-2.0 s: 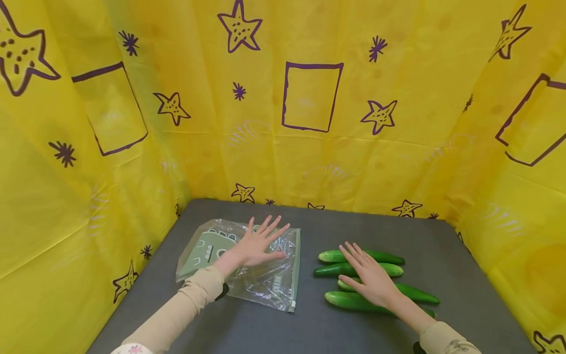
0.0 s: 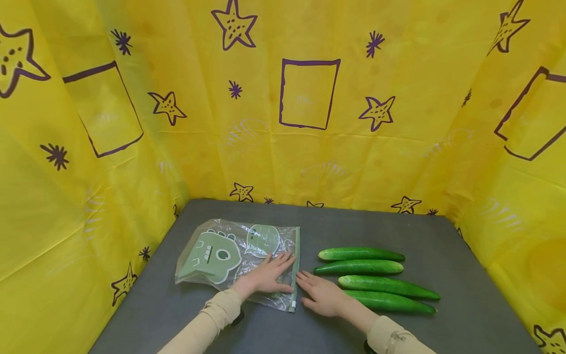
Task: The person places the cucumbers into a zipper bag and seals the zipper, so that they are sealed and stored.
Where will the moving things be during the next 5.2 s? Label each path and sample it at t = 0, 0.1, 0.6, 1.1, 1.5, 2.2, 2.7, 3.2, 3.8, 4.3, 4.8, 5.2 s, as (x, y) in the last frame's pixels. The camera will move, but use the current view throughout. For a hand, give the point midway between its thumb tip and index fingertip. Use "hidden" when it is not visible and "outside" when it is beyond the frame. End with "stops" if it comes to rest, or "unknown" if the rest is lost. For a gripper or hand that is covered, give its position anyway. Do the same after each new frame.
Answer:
left hand: (291, 275) (291, 275) (290, 277) (288, 276) (280, 275) (270, 264) (264, 258) (261, 256) (257, 251) (262, 251) (261, 257) (262, 259)
right hand: (294, 292) (293, 292) (291, 291) (292, 290) (292, 290) (292, 289) (293, 289) (293, 288) (293, 288) (293, 288) (295, 287) (299, 279)

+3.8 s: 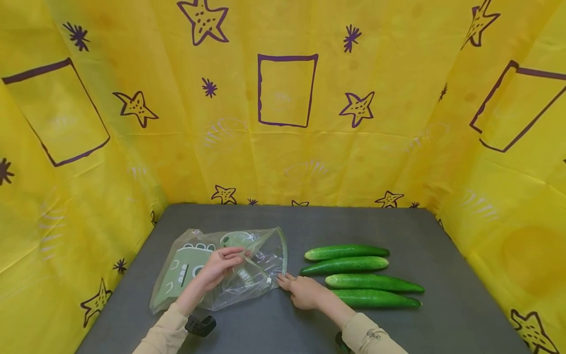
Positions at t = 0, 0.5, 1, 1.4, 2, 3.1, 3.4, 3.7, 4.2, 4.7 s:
left hand: (240, 257) (245, 256) (245, 262) (246, 265) stops
right hand: (280, 292) (280, 292) (281, 291) (285, 283) (325, 268) unknown

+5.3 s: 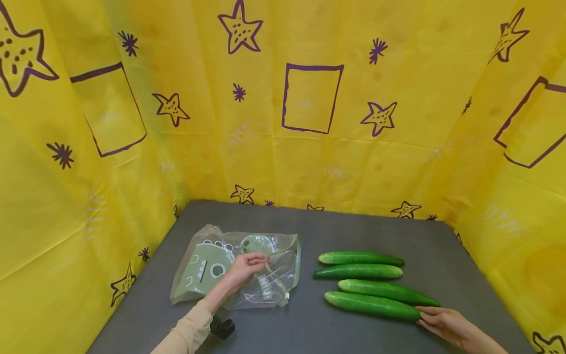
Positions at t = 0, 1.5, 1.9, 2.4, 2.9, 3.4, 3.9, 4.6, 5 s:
green cucumber: (378, 307) (380, 280) (372, 269) (359, 275) (346, 279) (333, 284) (319, 286) (299, 286) (286, 286)
right hand: (418, 319) (424, 295) (417, 287) (396, 288) (382, 290) (368, 289) (353, 291) (331, 290) (319, 288)

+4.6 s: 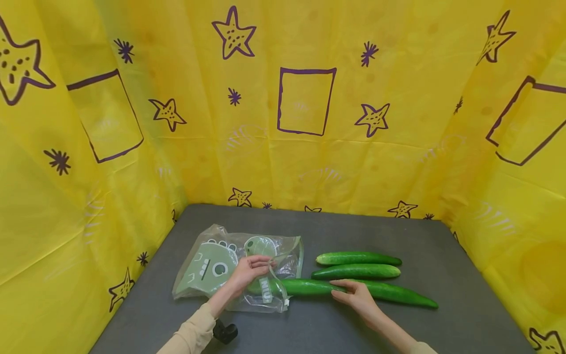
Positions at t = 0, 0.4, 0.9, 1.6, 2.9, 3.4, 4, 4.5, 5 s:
green cucumber: (296, 287) (284, 287) (264, 288) (253, 289) stops
right hand: (328, 290) (316, 289) (295, 291) (284, 292) (281, 296) (280, 295) (298, 298) (322, 303) (345, 305)

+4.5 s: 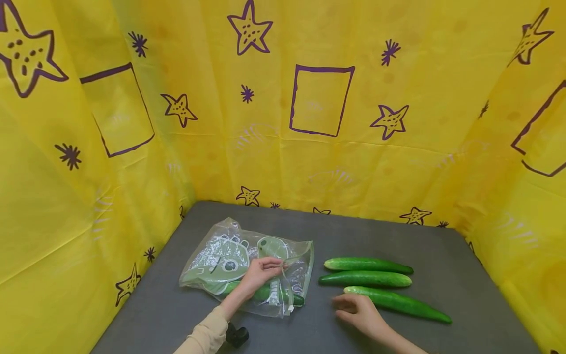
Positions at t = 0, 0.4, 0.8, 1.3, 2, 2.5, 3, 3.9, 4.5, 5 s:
green cucumber: (398, 302) (398, 302) (398, 302) (398, 302) (398, 302) (399, 304) (397, 302) (398, 301) (399, 292) (396, 282)
right hand: (331, 310) (354, 314) (376, 310) (409, 303) (432, 315) (429, 318) (430, 315) (428, 317) (430, 308) unknown

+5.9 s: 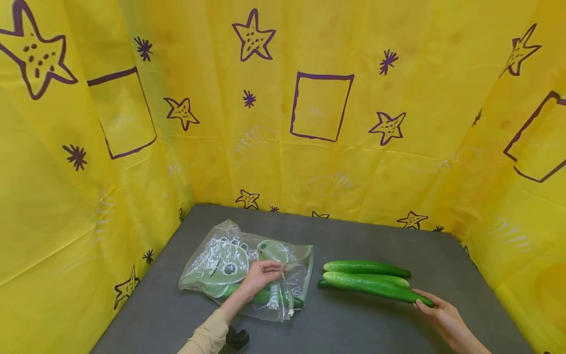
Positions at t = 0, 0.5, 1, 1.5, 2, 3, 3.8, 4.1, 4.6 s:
green cucumber: (378, 287) (363, 290) (349, 291) (336, 294) (321, 292) (297, 285) (283, 280) (276, 278) (269, 277)
right hand: (412, 300) (393, 302) (379, 303) (367, 303) (353, 302) (326, 295) (301, 291) (295, 289) (285, 287)

